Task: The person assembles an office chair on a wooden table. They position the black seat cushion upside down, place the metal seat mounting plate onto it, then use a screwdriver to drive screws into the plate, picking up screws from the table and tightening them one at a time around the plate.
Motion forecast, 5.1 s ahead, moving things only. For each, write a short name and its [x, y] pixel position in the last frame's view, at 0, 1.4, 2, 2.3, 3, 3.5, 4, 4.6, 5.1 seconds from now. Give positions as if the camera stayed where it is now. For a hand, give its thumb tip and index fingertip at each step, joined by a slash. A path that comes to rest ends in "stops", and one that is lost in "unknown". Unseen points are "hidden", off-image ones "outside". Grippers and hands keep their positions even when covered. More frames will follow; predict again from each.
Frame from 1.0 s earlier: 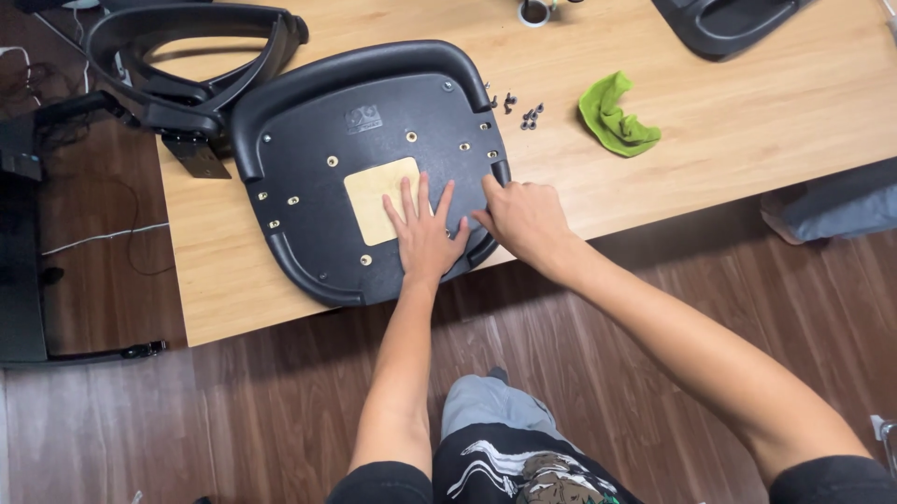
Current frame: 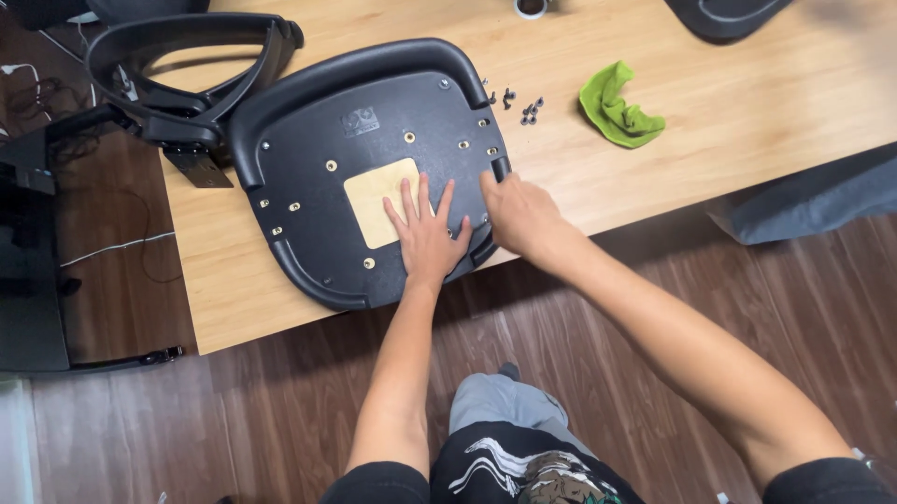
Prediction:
orange and blue screwdriver: hidden [492, 145] [504, 41] [516, 29] [506, 61] [494, 26] [447, 109] [420, 208] [404, 271]
small silver screw: hidden hidden hidden hidden hidden [472, 65] [390, 106] [361, 199] [358, 253]
left hand: [466, 221]/[450, 181] [468, 213]/[454, 171] [458, 179]/[447, 150] [481, 78]/[476, 58] [479, 87]/[482, 93] [469, 60]/[471, 63] [378, 109]/[386, 110] [350, 196]/[361, 193] [342, 249]/[350, 243]
right hand: [501, 216]/[498, 192] [483, 151]/[509, 129] [502, 75]/[494, 63] [510, 57]/[510, 55] [500, 76]/[504, 75] [476, 41]/[478, 46] [443, 124]/[447, 113] [420, 224]/[423, 194] [414, 289]/[407, 260]

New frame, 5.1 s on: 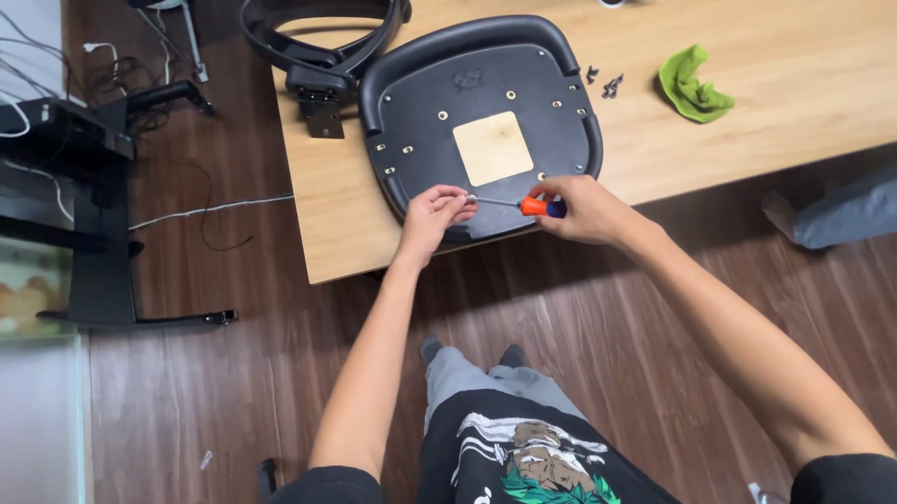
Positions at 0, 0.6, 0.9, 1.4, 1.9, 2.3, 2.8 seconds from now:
orange and blue screwdriver: [531, 206] [460, 194] [442, 187] [434, 189] [431, 183] [440, 191] [436, 193]
small silver screw: [469, 199] [451, 213] hidden hidden hidden hidden hidden
left hand: [458, 193]/[461, 191] [449, 215]/[451, 210] [445, 205]/[446, 203] [445, 206]/[447, 206] [444, 205]/[445, 206] [445, 209]/[448, 203] [444, 223]/[437, 187]
right hand: [541, 221]/[533, 198] [457, 197]/[470, 174] [438, 190]/[447, 172] [427, 192]/[434, 173] [426, 190]/[426, 169] [430, 177]/[451, 166] [434, 189]/[444, 171]

